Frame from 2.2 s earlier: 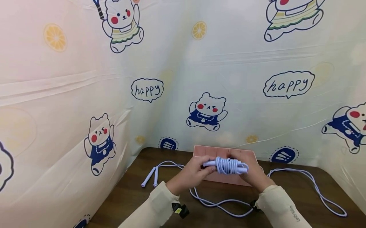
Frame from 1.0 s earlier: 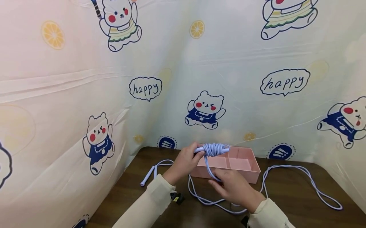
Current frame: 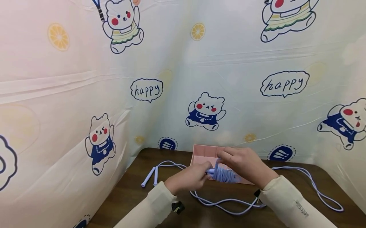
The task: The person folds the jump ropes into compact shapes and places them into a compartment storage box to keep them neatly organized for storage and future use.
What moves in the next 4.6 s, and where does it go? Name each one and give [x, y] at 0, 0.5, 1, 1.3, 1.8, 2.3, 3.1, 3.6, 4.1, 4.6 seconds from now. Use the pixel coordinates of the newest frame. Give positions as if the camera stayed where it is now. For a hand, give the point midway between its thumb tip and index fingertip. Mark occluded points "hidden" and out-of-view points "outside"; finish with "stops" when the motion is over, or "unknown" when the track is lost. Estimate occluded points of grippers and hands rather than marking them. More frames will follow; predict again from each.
light blue jump rope: [224, 175] [225, 181] [218, 160] [212, 152] [205, 149] [211, 154] [219, 174] [216, 173] [210, 157] [206, 153]
left hand: [206, 176] [208, 178] [203, 162] [198, 155] [191, 153] [197, 157] [205, 173] [201, 170] [195, 158] [192, 156]
right hand: [214, 161] [215, 160] [215, 164] [208, 168] [210, 173] [209, 170] [215, 160] [224, 160] [212, 170] [206, 172]

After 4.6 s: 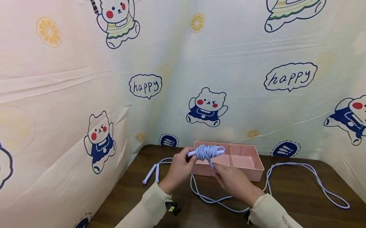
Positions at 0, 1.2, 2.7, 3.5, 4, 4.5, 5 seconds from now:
light blue jump rope: [206, 152] [204, 153] [214, 169] [210, 151] [212, 148] [210, 148] [209, 151]
left hand: [192, 155] [190, 155] [200, 168] [198, 156] [200, 156] [200, 158] [202, 163]
right hand: [207, 171] [207, 169] [215, 160] [210, 154] [210, 149] stops

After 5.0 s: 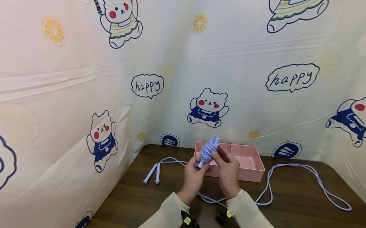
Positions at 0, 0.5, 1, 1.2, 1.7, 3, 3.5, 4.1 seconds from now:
light blue jump rope: [209, 151] [212, 149] [216, 147] [220, 147] [232, 146] [238, 155] [237, 160] [236, 161]
left hand: [202, 163] [204, 163] [192, 157] stops
right hand: [211, 148] [214, 146] [218, 142] [222, 142] [233, 142] [237, 151] [235, 158] [235, 160]

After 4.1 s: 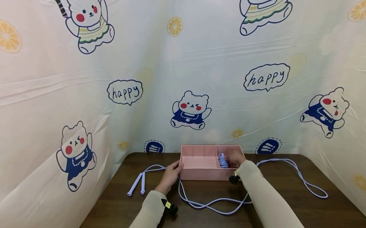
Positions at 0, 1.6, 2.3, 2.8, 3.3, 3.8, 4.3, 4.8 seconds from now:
light blue jump rope: [222, 161] hidden [228, 163] [224, 162] [226, 161] [230, 165] stops
left hand: [177, 161] [179, 162] [179, 162] [179, 162] [177, 162] [168, 162] [144, 175] [133, 181]

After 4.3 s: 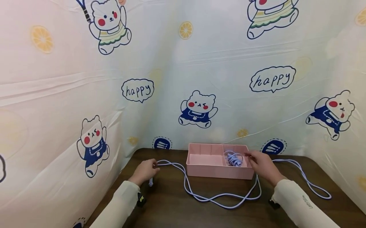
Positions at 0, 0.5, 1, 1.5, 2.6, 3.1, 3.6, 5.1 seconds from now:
light blue jump rope: [225, 194] [225, 194] [225, 196] [225, 196] [227, 197] [201, 175] [208, 180] [214, 156]
left hand: [153, 168] [142, 173] [145, 178] [140, 180] [166, 157] [193, 171] [199, 186] [172, 179]
right hand: [241, 157] [237, 179] [234, 185] [232, 186] [220, 161] [204, 154] [202, 171] [225, 156]

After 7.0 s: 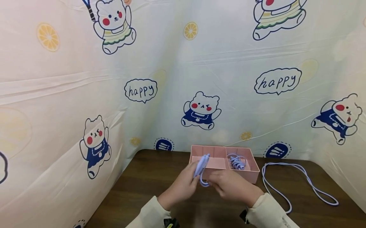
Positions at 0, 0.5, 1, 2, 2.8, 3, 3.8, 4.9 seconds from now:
light blue jump rope: [203, 172] [207, 186] [212, 191] [205, 173] [204, 185] [203, 187] [203, 178] [208, 197]
left hand: [196, 168] [205, 190] [204, 194] [197, 170] [200, 186] [199, 189] [195, 183] [203, 201]
right hand: [203, 185] [202, 182] [200, 181] [205, 179] [202, 192] [201, 191] [202, 177] [194, 189]

